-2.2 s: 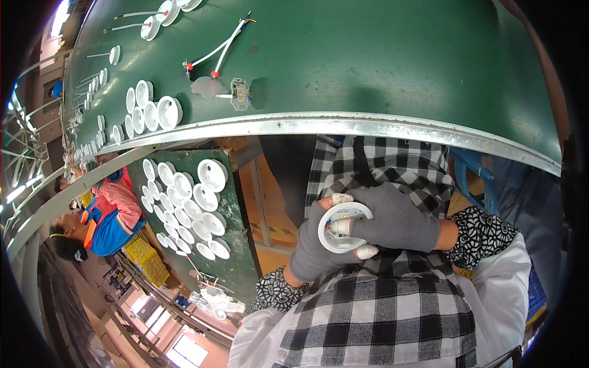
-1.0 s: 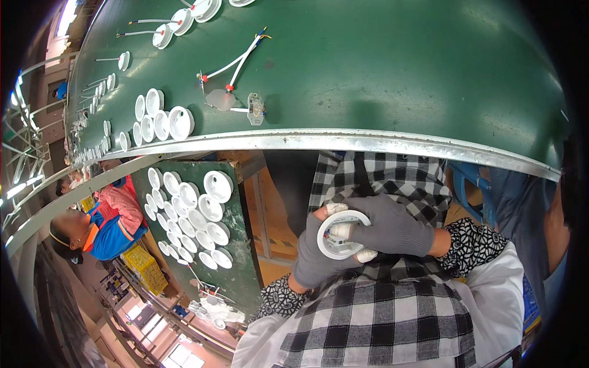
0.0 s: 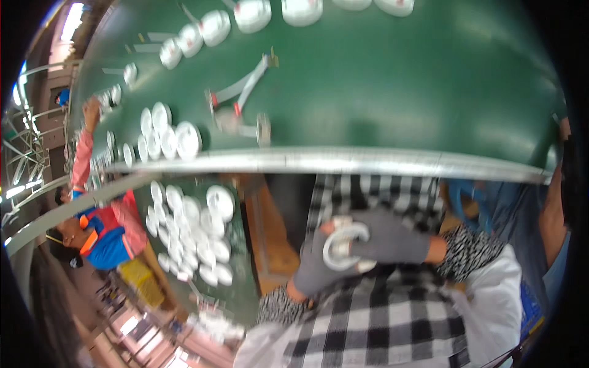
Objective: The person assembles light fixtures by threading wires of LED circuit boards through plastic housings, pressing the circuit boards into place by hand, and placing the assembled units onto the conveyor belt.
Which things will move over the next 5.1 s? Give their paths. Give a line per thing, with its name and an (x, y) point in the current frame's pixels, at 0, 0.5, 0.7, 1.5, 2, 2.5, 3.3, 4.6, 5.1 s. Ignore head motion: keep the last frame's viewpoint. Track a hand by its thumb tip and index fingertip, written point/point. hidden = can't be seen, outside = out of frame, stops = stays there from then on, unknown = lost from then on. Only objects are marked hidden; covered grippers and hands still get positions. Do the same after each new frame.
white round housing with fitted LED board: (345, 246) (433, 73) (463, 33) (467, 20) (467, 20) (467, 20) (467, 20) hidden hidden
LED circuit board with white wire: (211, 101) (211, 101) (226, 117) (306, 200) (376, 266) (384, 230) (405, 163) (434, 199) (401, 244)
white round plastic housing: (188, 141) (188, 141) (188, 141) (188, 141) (188, 141) (188, 141) (196, 148) (318, 210) (301, 216)
left hand: (365, 268)/(340, 221) (295, 148)/(266, 121) (242, 108)/(234, 90) (323, 181)/(304, 162) (318, 211)/(341, 229) (304, 233)/(311, 206) (222, 165)/(201, 128) (347, 229)/(310, 191) (326, 227)/(279, 197)
right hand: (343, 250)/(333, 230) (452, 77)/(441, 64) (483, 60)/(479, 37) (324, 148)/(320, 157) (362, 237)/(367, 252) (381, 215)/(365, 215) (402, 155)/(403, 173) (417, 204)/(416, 197) (391, 252)/(393, 237)

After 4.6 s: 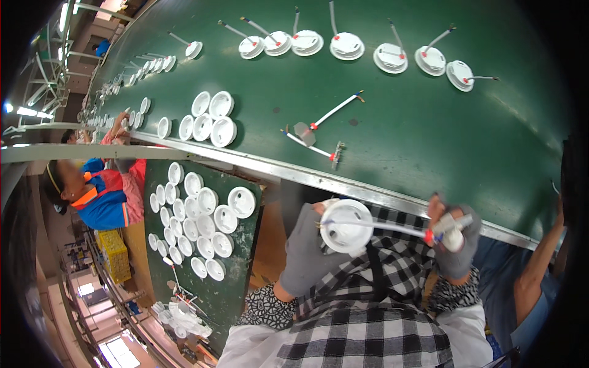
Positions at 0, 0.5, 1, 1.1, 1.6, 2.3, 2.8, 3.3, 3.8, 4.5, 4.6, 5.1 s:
LED circuit board with white wire: (451, 227) (421, 262) (360, 249) (351, 246) (352, 249) (353, 259) hidden hidden hidden (353, 290) (354, 292) (348, 278)
white round plastic housing: (346, 225) (330, 228) (344, 241) (346, 242) (345, 244) (338, 258) (364, 273) (376, 298) (371, 278) (350, 288) (351, 291) (346, 280)
left hand: (362, 250)/(339, 208) (342, 245)/(311, 207) (352, 258)/(326, 218) (355, 260)/(328, 217) (330, 256)/(327, 221) (321, 263)/(332, 252) (346, 280)/(347, 275) (350, 284)/(346, 310) (349, 283)/(344, 257) (361, 323)/(359, 262) (360, 326)/(358, 265) (354, 294)/(348, 253)
right hand: (431, 235)/(431, 230) (401, 273)/(406, 260) (362, 265)/(361, 242) (354, 267)/(356, 240) (345, 273)/(361, 211) (341, 282)/(367, 224) (365, 294)/(360, 240) (366, 323)/(365, 290) (354, 299)/(365, 264) (375, 301)/(365, 298) (377, 304)/(368, 295) (367, 291)/(358, 275)

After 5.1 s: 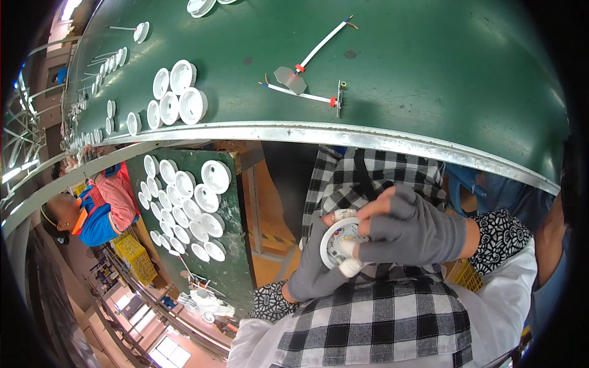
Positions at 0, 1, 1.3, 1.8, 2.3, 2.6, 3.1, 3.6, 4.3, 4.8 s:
LED circuit board with white wire: (346, 245) (340, 233) (339, 232) (341, 234) (344, 233) (348, 232) (341, 229) (342, 229) hidden hidden
white round plastic housing: (346, 244) (346, 232) (344, 232) (347, 233) (350, 231) (351, 232) (346, 228) (347, 228) (472, 61) (458, 58)
left hand: (355, 263)/(342, 212) (365, 262)/(328, 206) (365, 262)/(331, 208) (368, 261)/(335, 209) (372, 258)/(343, 204) (369, 264)/(349, 207) (367, 253)/(339, 199) (365, 252)/(338, 203) (341, 202)/(299, 155) (372, 197)/(354, 156)
right hand: (372, 256)/(356, 242) (355, 228)/(357, 214) (355, 231)/(355, 213) (347, 229)/(344, 216) (352, 228)/(333, 205) (353, 234)/(340, 210) (346, 227)/(341, 211) (346, 223)/(340, 205) (467, 84)/(464, 63) (455, 84)/(450, 57)

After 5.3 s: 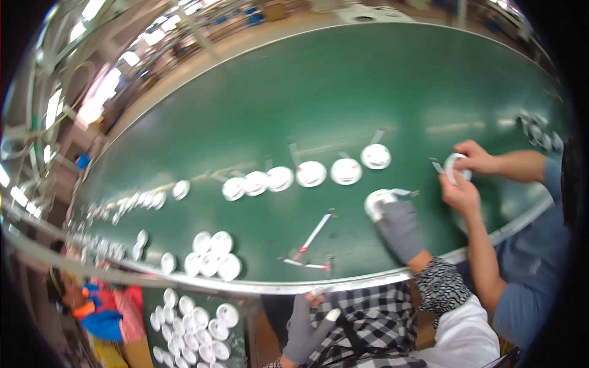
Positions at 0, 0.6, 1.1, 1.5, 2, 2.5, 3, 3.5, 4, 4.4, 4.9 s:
white round plastic housing: (379, 204) (393, 171) (393, 171) (393, 171) (393, 171) (393, 171) (393, 171) (393, 171) hidden hidden hidden
LED circuit board with white wire: (329, 265) (329, 265) (357, 269) (349, 287) (358, 267) (420, 201) (384, 227) (352, 266) (384, 286) (364, 297) (305, 322)
white round plastic housing: (221, 244) (221, 244) (221, 244) (221, 244) (221, 244) (221, 244) (235, 225) (322, 296) (277, 309) (277, 312) (287, 313)
left hand: (333, 313)/(316, 293) (286, 306)/(276, 295) (329, 292)/(331, 278) (331, 319)/(336, 319) (309, 316)/(303, 312) (254, 297)/(255, 290) (226, 226)/(229, 218) (332, 319)/(316, 283) (308, 317)/(270, 298) (303, 318)/(264, 302) (304, 321)/(273, 307)
right hand: (381, 219)/(380, 203) (335, 271)/(332, 239) (344, 283)/(350, 273) (342, 291)/(341, 296) (353, 263)/(351, 274) (413, 207)/(405, 203) (383, 221)/(377, 226) (335, 276)/(343, 264) (378, 286)/(378, 289) (354, 304)/(354, 302) (308, 331)/(309, 320)

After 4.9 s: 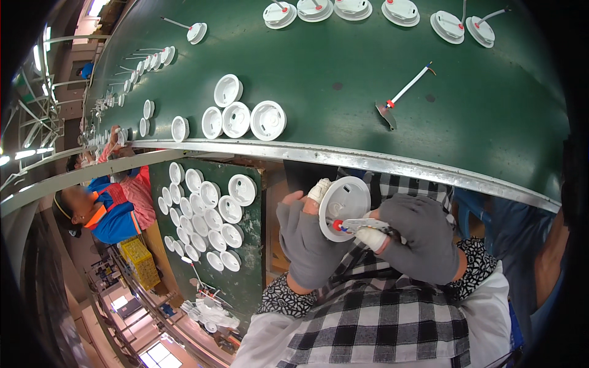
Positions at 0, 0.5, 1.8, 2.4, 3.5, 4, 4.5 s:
LED circuit board with white wire: (364, 224) (360, 231) hidden hidden (363, 266) (361, 254) (359, 258)
white round plastic housing: (344, 209) (355, 217) (380, 265) (392, 288) (362, 261) (362, 253) (358, 255)
left hand: (355, 216)/(318, 190) (354, 233)/(335, 192) (358, 274)/(354, 273) (367, 273)/(361, 300) (376, 298)/(360, 233) (374, 281)/(358, 230) (351, 254)/(357, 226)
right hand: (368, 244)/(371, 223) (354, 256)/(363, 182) (389, 282)/(374, 241) (396, 309)/(383, 277) (385, 278)/(379, 269) (384, 262)/(374, 256) (383, 264)/(374, 262)

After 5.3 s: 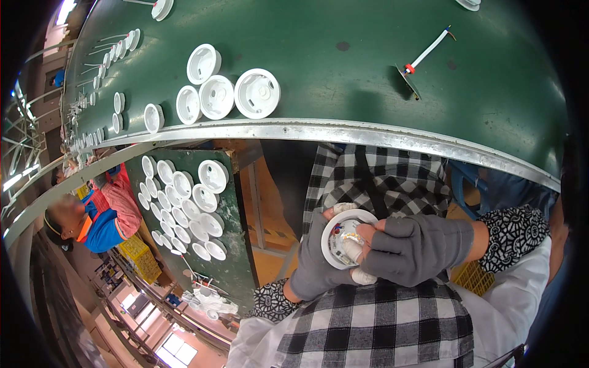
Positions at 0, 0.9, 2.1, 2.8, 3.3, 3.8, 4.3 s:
white round plastic housing: (350, 239) (352, 242) (353, 232) (350, 236) (351, 236) (359, 236) (489, 106)
left hand: (371, 278)/(343, 209) (349, 249)/(346, 209) (371, 267)/(350, 201) (372, 265)/(342, 209) (372, 265)/(348, 208) (380, 261)/(358, 204) (401, 194)/(349, 102)
right hand: (381, 251)/(369, 247) (379, 243)/(366, 233) (364, 234)/(343, 206) (355, 231)/(348, 217) (355, 234)/(345, 217) (363, 230)/(343, 211) (490, 120)/(491, 90)

